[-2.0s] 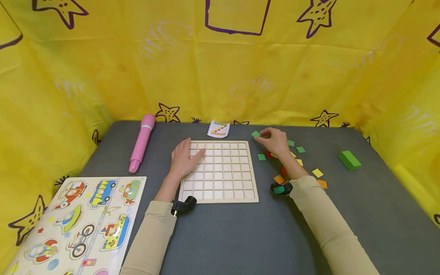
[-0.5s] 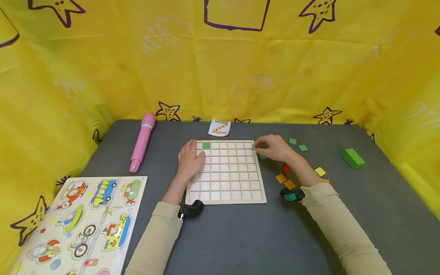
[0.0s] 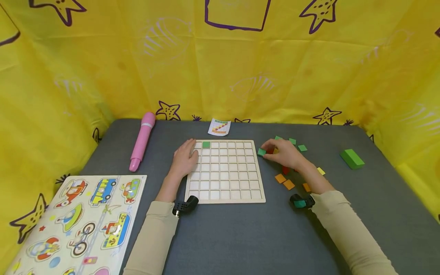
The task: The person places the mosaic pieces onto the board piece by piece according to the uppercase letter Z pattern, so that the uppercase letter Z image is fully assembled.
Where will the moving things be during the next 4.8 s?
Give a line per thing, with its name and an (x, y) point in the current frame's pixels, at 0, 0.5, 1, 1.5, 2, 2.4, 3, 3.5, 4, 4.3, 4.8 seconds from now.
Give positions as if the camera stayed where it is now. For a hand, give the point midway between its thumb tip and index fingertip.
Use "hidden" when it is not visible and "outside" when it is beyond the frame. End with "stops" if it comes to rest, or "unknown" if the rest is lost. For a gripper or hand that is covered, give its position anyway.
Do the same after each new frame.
green square tile: (261, 152) (227, 146) (213, 144) stops
green square tile: (278, 138) (278, 138) (278, 138) (278, 138) (277, 137) (271, 139) (226, 144) stops
green square tile: (292, 141) (292, 141) (292, 141) (292, 141) (292, 141) (292, 141) (292, 141) (292, 141) (291, 139) (282, 140) (263, 138)
right hand: (261, 153) (227, 149) (212, 146) (214, 143) (270, 137) (271, 139) (226, 145) (229, 142) (287, 140) (282, 139) (262, 138)

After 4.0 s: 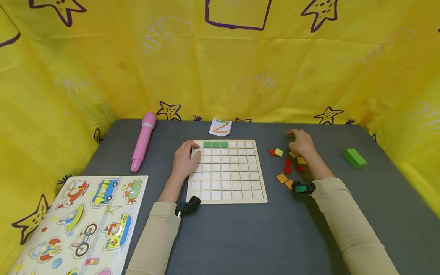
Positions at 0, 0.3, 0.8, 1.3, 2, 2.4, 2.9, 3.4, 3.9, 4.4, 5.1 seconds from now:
green square tile: (292, 139) (284, 140) (264, 138) (234, 144) stops
green square tile: (304, 148) (304, 148) (304, 148) (304, 148) (304, 148) (304, 148) (302, 147) (289, 141) (247, 144) (241, 145) (242, 144)
right hand: (288, 139) (283, 138) (263, 138) (232, 145) (233, 142) (271, 140) (302, 146) (289, 141) (246, 144) (243, 145) (274, 153)

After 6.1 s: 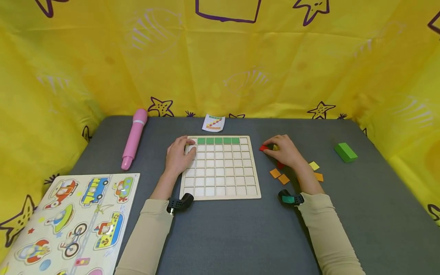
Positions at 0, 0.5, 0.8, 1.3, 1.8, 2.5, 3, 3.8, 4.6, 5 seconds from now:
red quarter-circle tile: (263, 148) (262, 148) (259, 145) (242, 147) (236, 147) stops
yellow square tile: (276, 147) (276, 147) (276, 147) (276, 147) (276, 147) (272, 147) (270, 147) (240, 146) (227, 147) (227, 147)
right hand: (263, 148) (260, 148) (257, 147) (239, 148) (234, 147) (262, 146) (268, 147) (237, 147) (228, 147) (255, 151)

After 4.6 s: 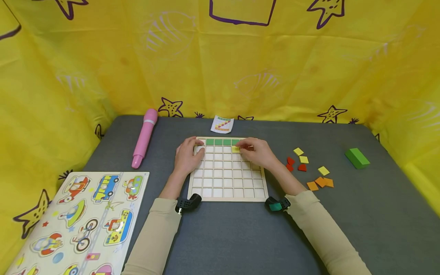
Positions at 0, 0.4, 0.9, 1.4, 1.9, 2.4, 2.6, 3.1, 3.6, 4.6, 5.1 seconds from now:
red quarter-circle tile: (290, 161) (290, 160) (289, 158) (283, 158) (280, 158) (254, 154) (244, 155) (236, 157) stops
right hand: (236, 148) (264, 154) (284, 160) (279, 158) (281, 160) (253, 156) (243, 157) (234, 157) (236, 155) (288, 150) (289, 151)

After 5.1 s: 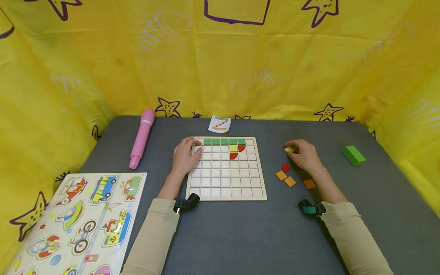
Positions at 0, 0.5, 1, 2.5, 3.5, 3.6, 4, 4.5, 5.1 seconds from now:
yellow square tile: (289, 150) (280, 151) (259, 152) (225, 156) stops
red quarter-circle tile: (286, 167) (286, 167) (286, 167) (286, 167) (279, 163) (274, 162) (273, 162) (272, 162) (236, 163)
right hand: (286, 149) (278, 151) (256, 152) (231, 156) (274, 162) (272, 161) (274, 163) (272, 163) (235, 164)

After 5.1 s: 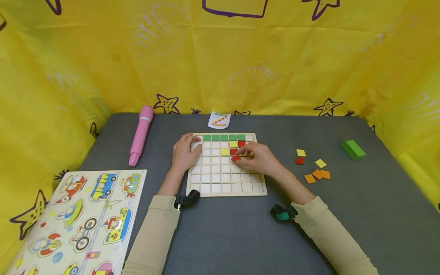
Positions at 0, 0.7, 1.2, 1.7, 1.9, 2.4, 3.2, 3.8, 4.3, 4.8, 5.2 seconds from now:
red quarter-circle tile: (236, 159) (225, 160) stops
yellow square tile: (300, 153) (300, 153) (300, 153) (300, 153) (300, 153) (286, 153) (277, 155) (259, 155) (231, 157) (215, 160) (216, 161)
right hand: (235, 160) (226, 160) (228, 158) (269, 153) (285, 151) (283, 151) (277, 155) (259, 155) (232, 158) (216, 163) (218, 161)

